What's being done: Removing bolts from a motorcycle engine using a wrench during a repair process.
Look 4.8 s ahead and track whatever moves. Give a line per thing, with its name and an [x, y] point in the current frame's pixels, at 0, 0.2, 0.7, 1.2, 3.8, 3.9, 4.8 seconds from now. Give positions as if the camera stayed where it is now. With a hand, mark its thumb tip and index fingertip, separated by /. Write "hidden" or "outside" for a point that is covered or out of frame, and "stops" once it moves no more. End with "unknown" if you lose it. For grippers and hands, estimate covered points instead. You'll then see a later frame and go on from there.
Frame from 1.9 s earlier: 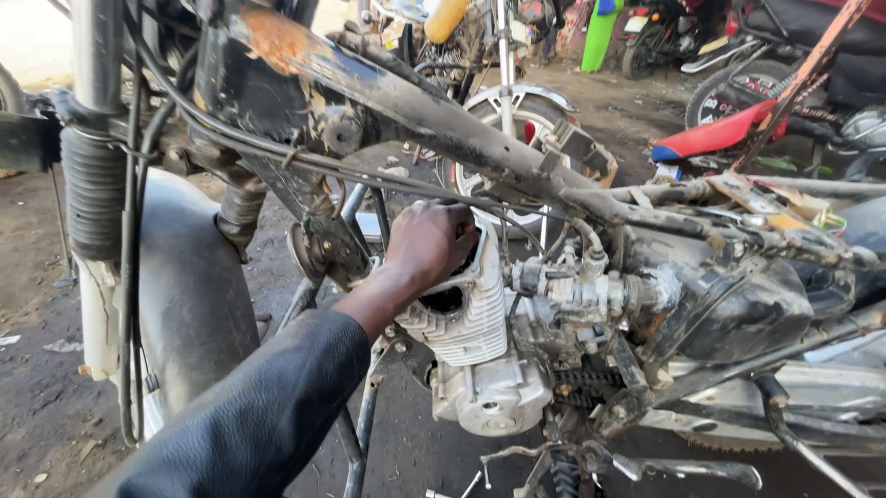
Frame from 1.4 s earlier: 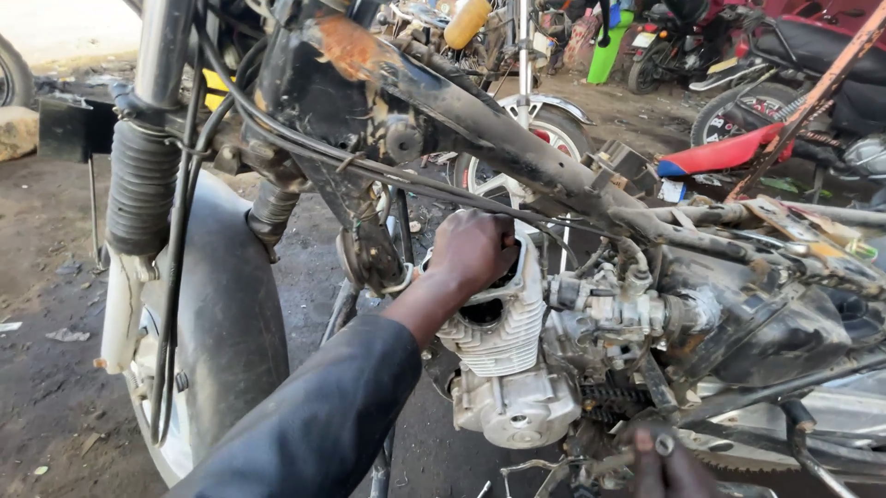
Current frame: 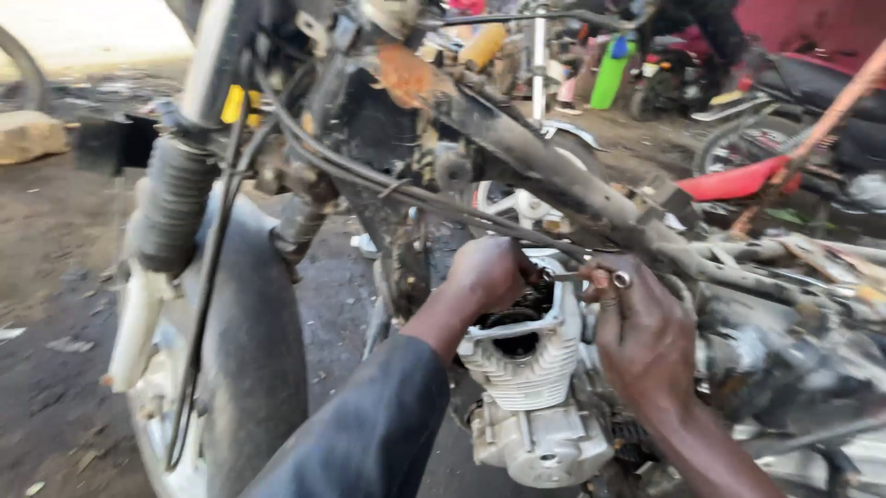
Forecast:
right hand: [588, 270]/[577, 266] [590, 267]/[576, 261] [620, 252]/[602, 257] [567, 288]/[560, 289] outside outside outside

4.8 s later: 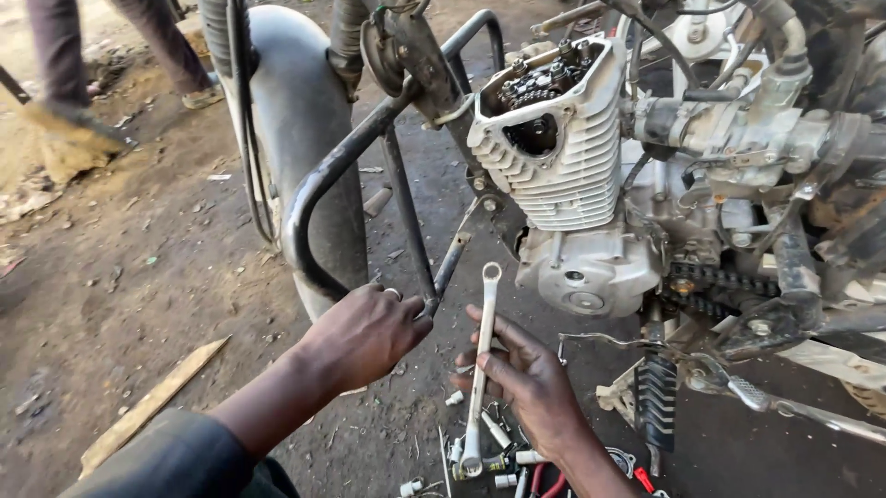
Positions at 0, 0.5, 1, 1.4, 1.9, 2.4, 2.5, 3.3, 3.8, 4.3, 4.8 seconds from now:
long silver double-ended ring wrench: [480, 371] [483, 364] [527, 395] [556, 374] [565, 354] [575, 352] [578, 355] [571, 350] [569, 351] [566, 355] [570, 362]
left hand: [414, 332]/[405, 331] [418, 345]/[407, 329] [490, 309]/[485, 321] [547, 315]/[558, 293] [541, 290]/[545, 285] [538, 284]/[543, 280] [539, 283]/[545, 279] [552, 304]/[561, 298] [556, 299]/[565, 291] [567, 306]/[567, 287] [563, 307]/[565, 291]
right hand: [476, 359]/[472, 309] [485, 343]/[473, 310] [536, 404]/[521, 394] [564, 364]/[556, 350] [573, 342]/[572, 339] [584, 329]/[579, 330] [588, 334]/[583, 332] [590, 375]/[586, 382] [600, 350]/[574, 361] [597, 348]/[567, 345] [587, 340]/[562, 325]

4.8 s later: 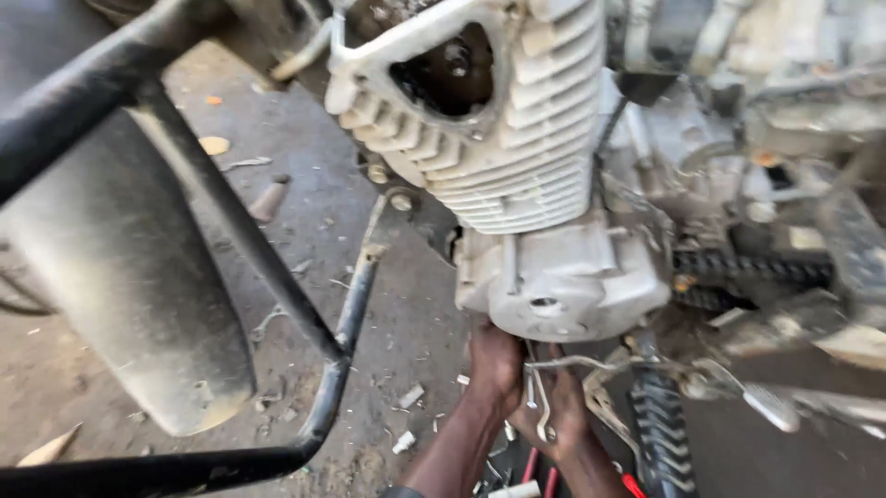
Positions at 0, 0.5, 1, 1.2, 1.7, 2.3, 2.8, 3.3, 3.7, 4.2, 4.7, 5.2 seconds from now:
long silver double-ended ring wrench: [536, 376] [526, 374] [529, 373] [526, 373] [530, 371] [535, 375] [516, 373] [516, 377] [509, 387] [500, 387] [503, 380] [505, 377]
left hand: [518, 309]/[517, 288] [518, 307]/[520, 291] [512, 321]/[515, 308] [510, 318]/[513, 305] [510, 318]/[516, 309] [508, 328]/[515, 323] [502, 311]/[514, 301] [494, 310]/[506, 299] [503, 308]/[515, 294] [509, 315]/[523, 301] [505, 316]/[521, 300] [499, 316]/[520, 303]
right hand: [550, 343]/[517, 328] [533, 351]/[520, 364] [544, 345]/[527, 367] [558, 346]/[529, 355] [538, 357]/[493, 355] [531, 365]/[514, 370] [513, 366]/[514, 382] [525, 365]/[511, 367] [511, 369]/[504, 357] [502, 368]/[493, 376] [535, 355]/[470, 338] [530, 356]/[477, 329]

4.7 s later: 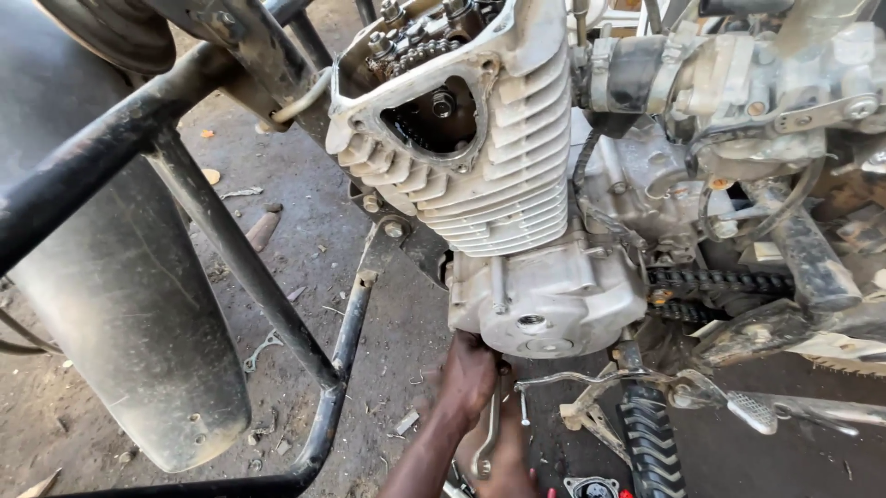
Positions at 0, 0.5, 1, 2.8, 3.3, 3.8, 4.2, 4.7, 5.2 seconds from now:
long silver double-ended ring wrench: [494, 401] [496, 398] [496, 396] [497, 429] [487, 415] [481, 410] [476, 393] [481, 387] [473, 386]
left hand: [493, 338]/[508, 322] [487, 338]/[507, 324] [486, 326]/[503, 316] [493, 367]/[505, 365] [475, 349]/[487, 325] [498, 443]/[500, 367] [492, 407]/[486, 336] [488, 387]/[481, 323] [483, 372]/[477, 316]
right hand: [523, 375]/[460, 361] [519, 376]/[467, 352] [516, 385]/[449, 352] [533, 410]/[493, 389] [471, 302]/[434, 285] [533, 470]/[520, 473] outside outside [532, 497]/outside

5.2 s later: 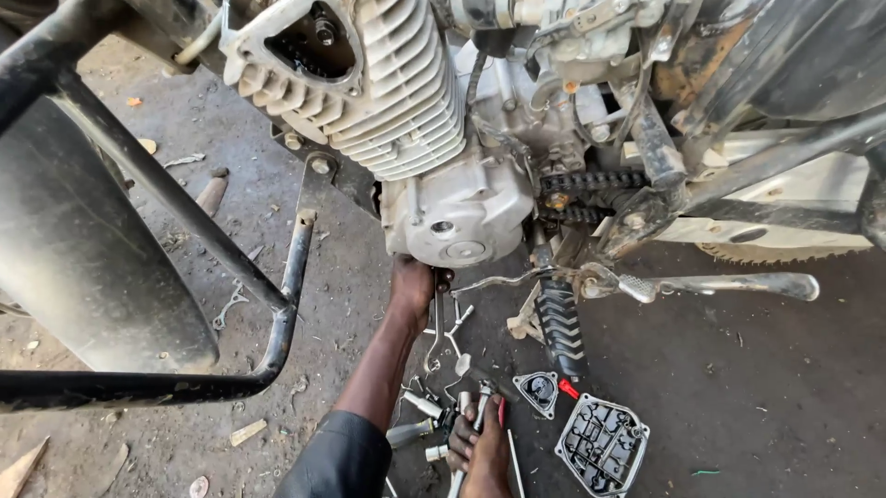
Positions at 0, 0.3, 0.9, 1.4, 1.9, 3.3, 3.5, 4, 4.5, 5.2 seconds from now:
long silver double-ended ring wrench: [439, 311] [436, 314] [433, 315] [430, 315] [419, 313] [453, 289] stops
metal-handled hammer: [473, 426] [476, 424] [484, 414] [488, 419] [420, 404] [511, 380] stops
left hand: [446, 297]/[437, 249] [442, 285]/[433, 242] [427, 269]/[421, 232] [434, 261]/[426, 231] [424, 243]/[417, 221] [434, 242]/[426, 228] [431, 243]/[424, 231] [432, 245]/[432, 236] [428, 240]/[445, 244] [429, 234]/[430, 231]
right hand: [497, 394]/[472, 416] [499, 390]/[469, 416] [499, 380]/[477, 408] [501, 389]/[486, 412] [448, 385]/[437, 418] [474, 285]/[470, 279] [476, 274]/[475, 267] [462, 284]/[461, 278] [464, 283]/[453, 296] [450, 300]/[452, 287]

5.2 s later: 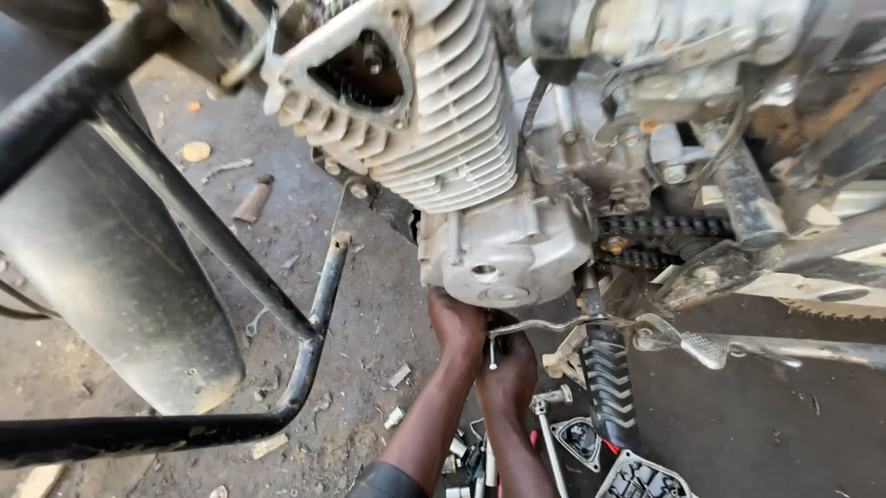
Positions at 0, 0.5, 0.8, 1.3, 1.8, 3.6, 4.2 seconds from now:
long silver double-ended ring wrench: [489, 329] [490, 318] [485, 310] [496, 303] [499, 304] [684, 389] [693, 389]
partly dismantled motorcycle: [504, 160] [504, 160] [504, 160] [504, 160] [474, 165] [558, 115] [531, 132]
left hand: [466, 265]/[468, 262] [467, 320]/[458, 296] [295, 469]/[315, 440] outside outside unknown
right hand: [483, 337]/[486, 322] [493, 320]/[492, 307] [482, 305]/[482, 315] [492, 315]/[492, 307] [496, 313]/[501, 323] [667, 370]/[666, 352] [664, 379]/[656, 357]

